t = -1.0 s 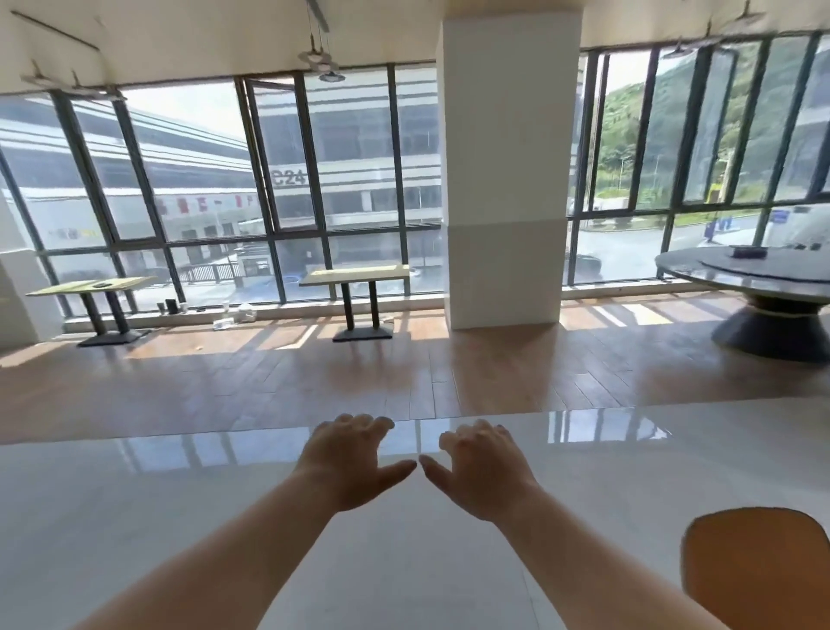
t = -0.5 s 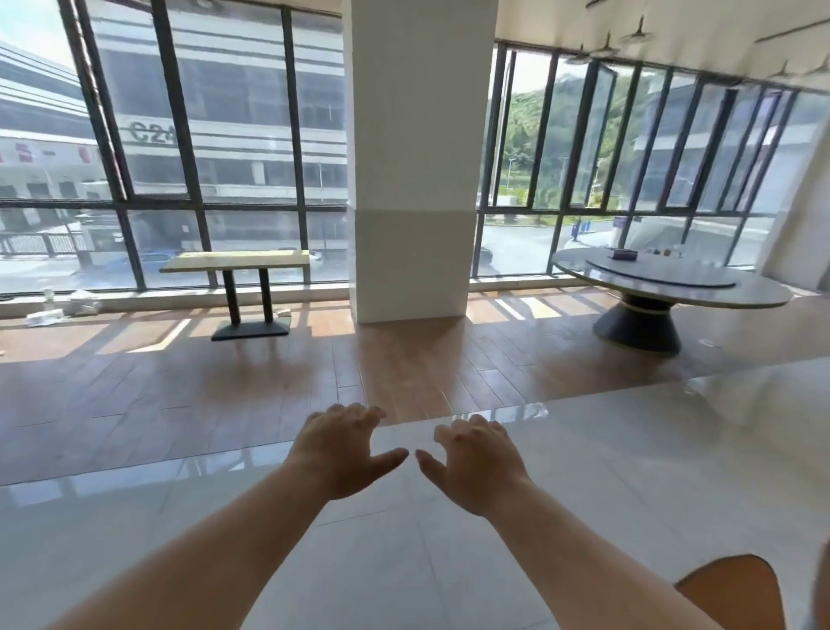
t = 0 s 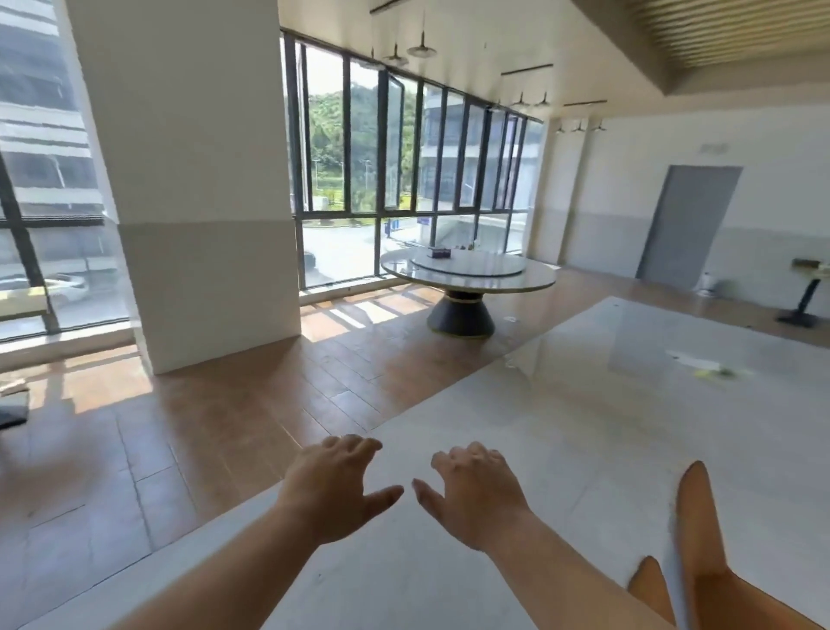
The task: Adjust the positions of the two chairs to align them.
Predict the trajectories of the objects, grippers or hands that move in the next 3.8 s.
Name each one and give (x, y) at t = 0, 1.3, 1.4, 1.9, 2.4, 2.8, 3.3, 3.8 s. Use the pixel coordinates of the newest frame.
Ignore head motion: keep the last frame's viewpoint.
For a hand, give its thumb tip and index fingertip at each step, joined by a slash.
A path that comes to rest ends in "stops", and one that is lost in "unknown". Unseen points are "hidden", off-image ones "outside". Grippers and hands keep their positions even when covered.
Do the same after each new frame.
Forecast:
orange padded chair: (651, 591) (651, 591) (651, 591) (651, 591) (731, 545) stops
orange padded chair: (720, 585) (720, 585) (720, 585) (720, 585) (703, 613) (702, 614) (681, 596) (701, 609)
left hand: (404, 484)/(379, 438) (595, 359)/(606, 354) (624, 374)/(638, 371) (696, 471)/(725, 481) (674, 507)/(691, 521) (678, 509)/(684, 520) (676, 509)/(677, 511) (673, 513)/(674, 515)
right hand: (415, 477)/(440, 471) (595, 363)/(616, 375) (624, 378)/(647, 386) (705, 474)/(726, 502) (640, 550)/(662, 569) (644, 564)/(647, 558) (632, 543)/(633, 541) (650, 554)/(652, 556)

